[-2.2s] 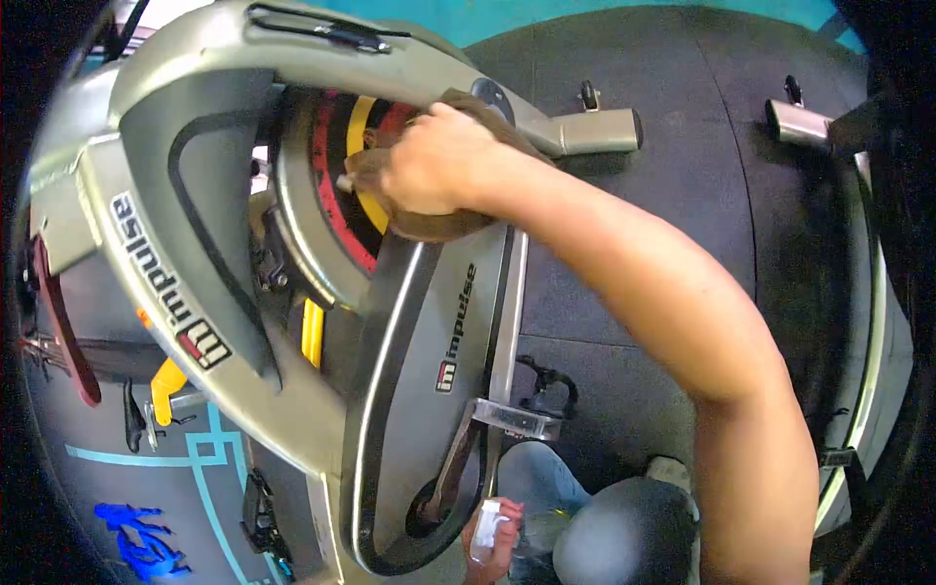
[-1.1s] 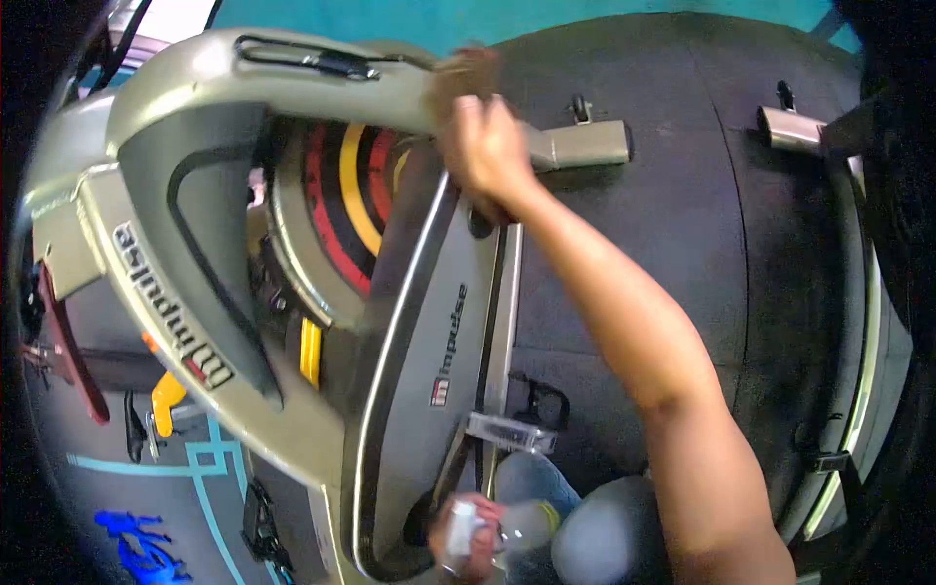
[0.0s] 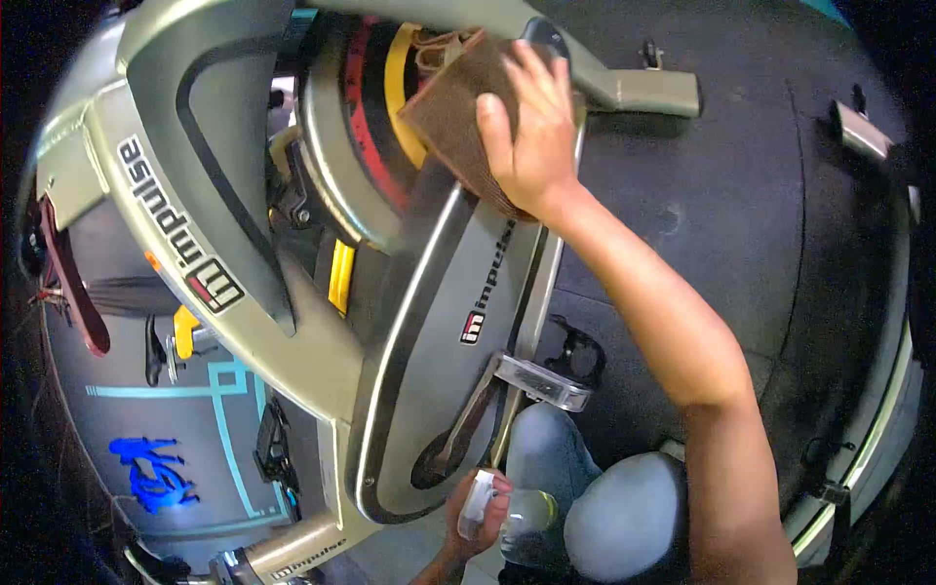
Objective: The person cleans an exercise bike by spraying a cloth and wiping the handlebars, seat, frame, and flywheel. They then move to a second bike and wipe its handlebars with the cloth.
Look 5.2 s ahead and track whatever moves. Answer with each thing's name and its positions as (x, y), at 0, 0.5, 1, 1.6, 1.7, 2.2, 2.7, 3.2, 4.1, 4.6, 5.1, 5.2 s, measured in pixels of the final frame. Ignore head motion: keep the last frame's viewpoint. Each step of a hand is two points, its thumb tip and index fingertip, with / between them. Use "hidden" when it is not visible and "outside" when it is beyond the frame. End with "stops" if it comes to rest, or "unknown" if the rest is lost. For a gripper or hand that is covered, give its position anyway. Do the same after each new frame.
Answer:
brown cleaning cloth: (461, 117) (547, 130) (535, 63) (550, 73) (540, 94) (564, 41) (411, 263) (397, 321) (332, 448) (350, 454) (375, 445) (363, 407)
clear spray bottle with white trigger: (507, 509) (516, 492) (524, 468) (512, 458) (518, 453) (500, 483) (511, 512) (485, 546) (426, 565) (443, 566) stops
left hand: (507, 496)/(503, 489) (526, 477)/(527, 474) (531, 452)/(537, 453) (524, 445)/(531, 445) (525, 440)/(531, 440) (518, 460)/(526, 457) (507, 499)/(515, 493) (469, 533)/(475, 526) (429, 558)/(429, 555) (448, 560)/(447, 557) stops
right hand: (468, 124)/(485, 70) (542, 160)/(565, 113) (473, 57)/(511, 13) (542, 86)/(556, 62) (484, 106)/(495, 64) (554, 40)/(572, 38) (439, 299)/(423, 248) (386, 387)/(395, 357) (321, 493)/(326, 466) (409, 513)/(366, 500) (419, 474)/(380, 477) (420, 438)/(368, 434)

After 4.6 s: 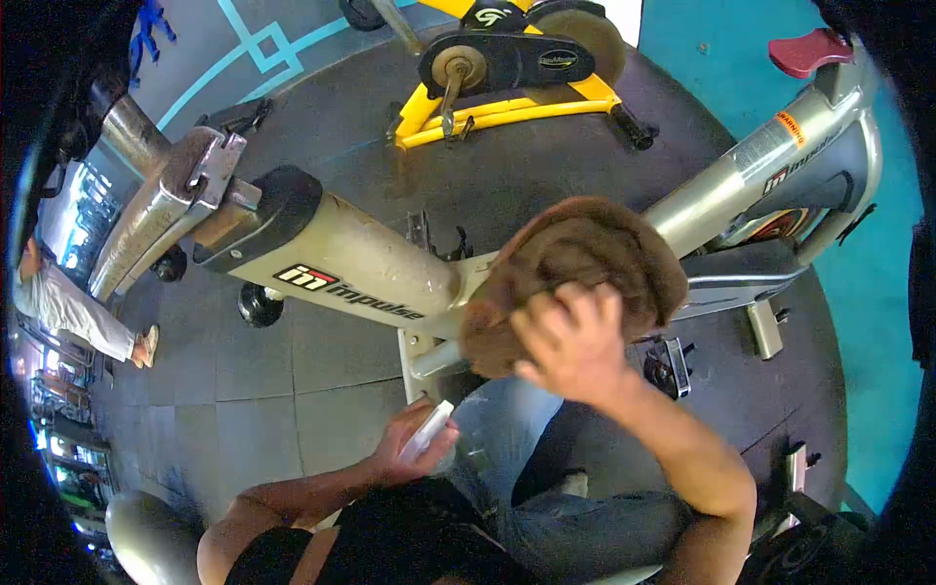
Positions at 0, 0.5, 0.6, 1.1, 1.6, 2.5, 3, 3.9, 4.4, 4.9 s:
brown cleaning cloth: (573, 275) (566, 287) (629, 268) (557, 269) (514, 284) (749, 383) (619, 342) (657, 437) (708, 539) (712, 512)
clear spray bottle with white trigger: (433, 436) (418, 441) (419, 442) (442, 440) (419, 445) (479, 413) (439, 423) (525, 437) (659, 509) (688, 504)
left hand: (452, 435)/(449, 430) (438, 438)/(436, 434) (439, 439)/(438, 434) (462, 437)/(459, 434) (436, 441)/(435, 439) (497, 402)/(491, 399) (458, 417)/(452, 413) (539, 453)/(538, 442) (667, 526)/(679, 512) (684, 523)/(698, 507)
right hand: (521, 367)/(518, 319) (549, 342)/(536, 312) (610, 326)/(620, 288) (480, 279)/(502, 250) (488, 385)/(481, 366) (787, 387)/(774, 362) (518, 369)/(523, 331) (676, 447)/(664, 433) (716, 575)/(725, 538) (694, 542)/(727, 509)

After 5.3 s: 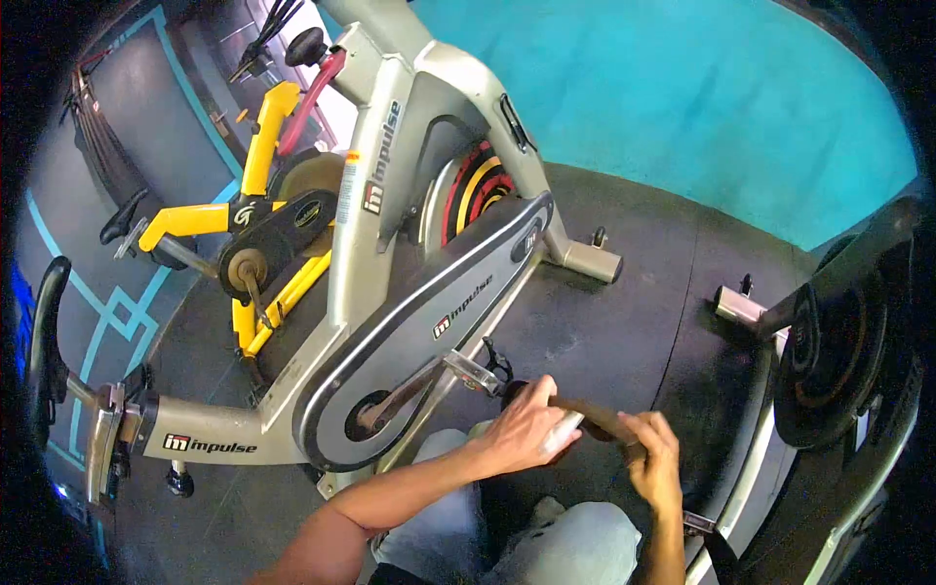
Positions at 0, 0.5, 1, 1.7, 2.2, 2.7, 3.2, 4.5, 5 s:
brown cleaning cloth: (597, 418) (549, 379) (418, 283) (370, 456) (439, 388) (537, 364) (513, 309) (653, 255) (645, 307)
clear spray bottle with white trigger: (562, 434) (574, 485) (375, 517) (353, 520) (368, 520) (379, 538) (454, 496) (587, 227) (611, 232)
left hand: (574, 442)/(564, 425) (580, 487)/(582, 465) (400, 520)/(403, 506) (308, 515)/(336, 517) (341, 512)/(359, 517) (351, 538)/(371, 530) (443, 494)/(438, 487) (580, 195)/(575, 218) (620, 226)/(614, 227)
right hand: (634, 460)/(619, 420) (614, 380)/(593, 378) (419, 309)/(432, 254) (348, 468)/(379, 441) (455, 363)/(435, 362) (564, 366)/(550, 363) (499, 287)/(487, 311) (688, 241)/(671, 247) (677, 298)/(664, 306)

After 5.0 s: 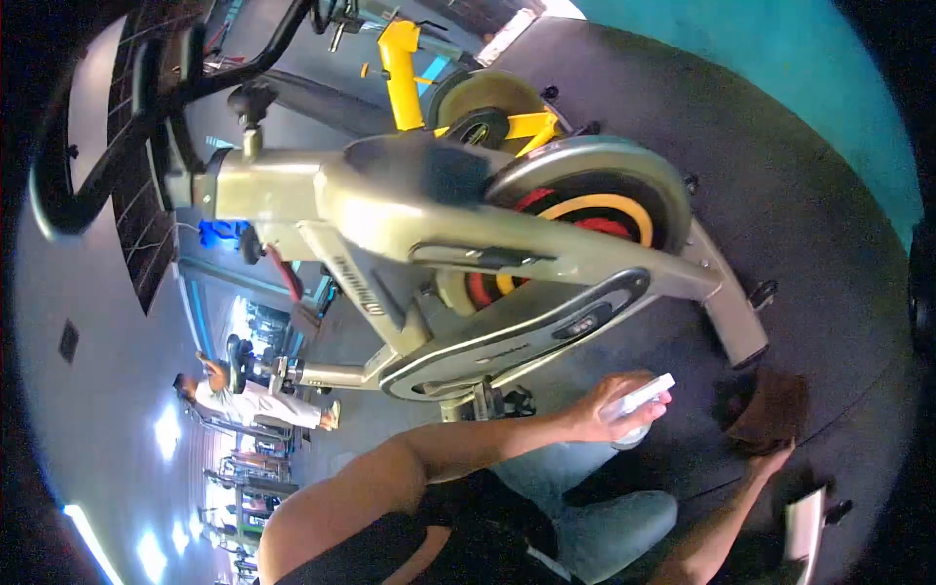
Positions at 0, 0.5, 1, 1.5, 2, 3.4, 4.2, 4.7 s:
brown cleaning cloth: (768, 409) (765, 426) (770, 422) (711, 272) (699, 333) (733, 274) (701, 243) (728, 256)
clear spray bottle with white trigger: (633, 411) (678, 352) (685, 350) (663, 357) (667, 359) (656, 340) stops
left hand: (658, 410)/(663, 397) (694, 350)/(692, 346) (703, 336)/(696, 339) (667, 354)/(666, 347) (667, 358)/(666, 348) (670, 313)/(664, 312) (653, 343)/(656, 337) (657, 342)/(660, 336)
right hand: (796, 437)/(787, 425) (788, 451)/(780, 442) (796, 445)/(790, 430) (717, 301)/(736, 290) (718, 365)/(724, 352) (743, 273)/(738, 284) (674, 245)/(676, 252) (721, 234)/(720, 246)

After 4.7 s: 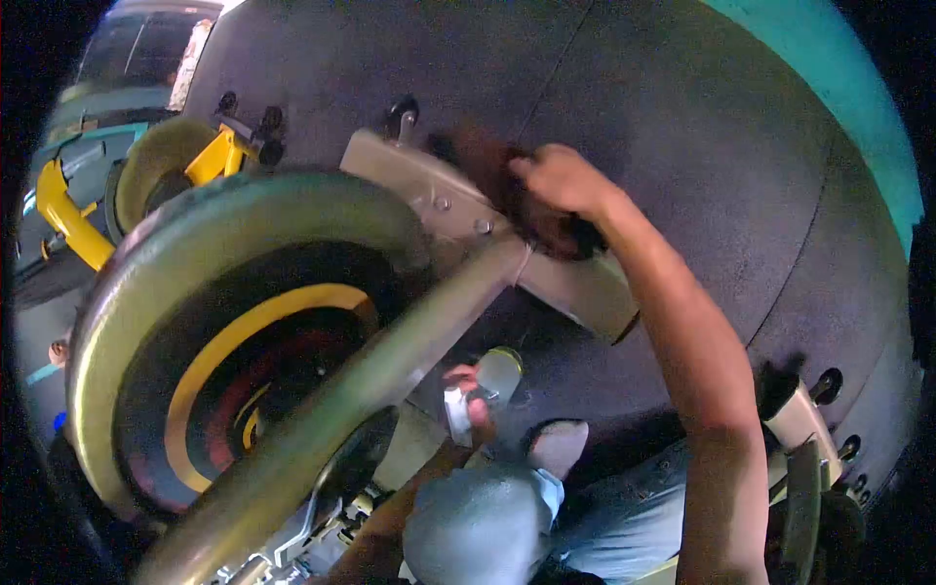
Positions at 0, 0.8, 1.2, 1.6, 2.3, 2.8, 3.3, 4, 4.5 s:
brown cleaning cloth: (519, 193) (597, 304) (633, 326) (619, 313) (640, 297) (608, 247) (514, 254) (264, 475) (453, 318)
clear spray bottle with white trigger: (484, 386) (492, 394) (498, 404) (495, 400) (506, 405) (504, 407) (492, 405) (481, 398) (450, 403)
left hand: (482, 380)/(480, 367) (476, 378)/(477, 366) (485, 389)/(483, 372) (474, 384)/(477, 369) (487, 394)/(487, 380) (493, 398)/(494, 389) (482, 392)/(480, 379) (475, 383)/(468, 370) (473, 384)/(467, 371)
right hand: (490, 168)/(499, 182) (584, 359)/(587, 339) (588, 352)/(598, 329) (571, 343)/(595, 312) (603, 303)/(642, 291) (574, 202)/(577, 198) (488, 257)/(503, 229) (150, 508)/(179, 412) (423, 370)/(449, 292)

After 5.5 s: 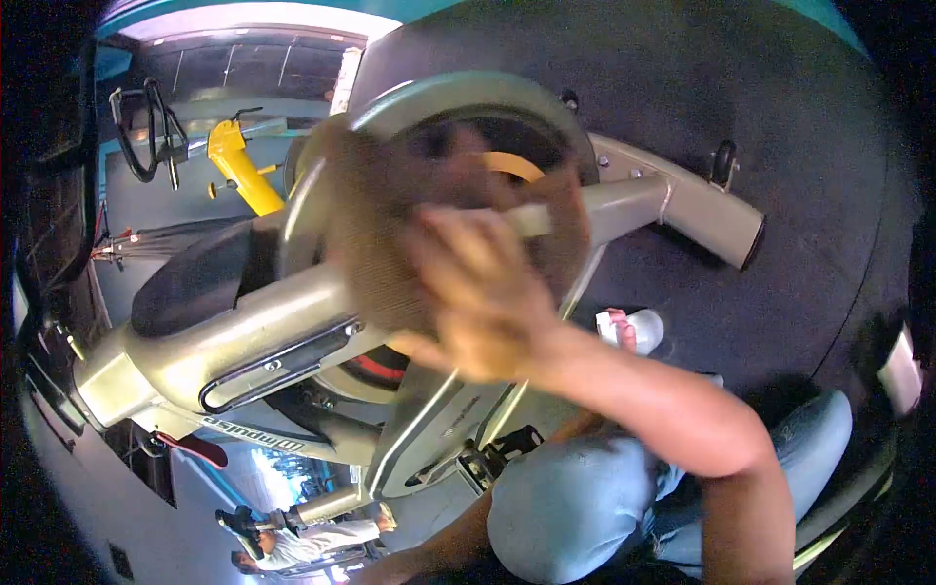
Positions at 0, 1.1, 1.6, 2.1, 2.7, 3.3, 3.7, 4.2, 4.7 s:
brown cleaning cloth: (424, 212) (554, 216) (573, 178) (666, 187) (754, 210) hidden (907, 310) hidden (834, 528)
clear spray bottle with white trigger: (632, 331) (641, 327) (631, 330) (634, 333) (635, 333) (679, 339) (842, 341) (847, 357) (875, 385)
left hand: (631, 324)/(624, 314) (631, 326)/(623, 313) (628, 321)/(620, 309) (622, 325)/(620, 315) (621, 323)/(619, 318) (684, 323)/(682, 314) (856, 364)/(855, 348) (860, 375)/(861, 357) (881, 398)/(884, 382)
right hand: (410, 338)/(420, 269) (543, 292)/(548, 254) (586, 184)/(587, 168) (664, 220)/(673, 203) (766, 193)/(760, 201) unknown

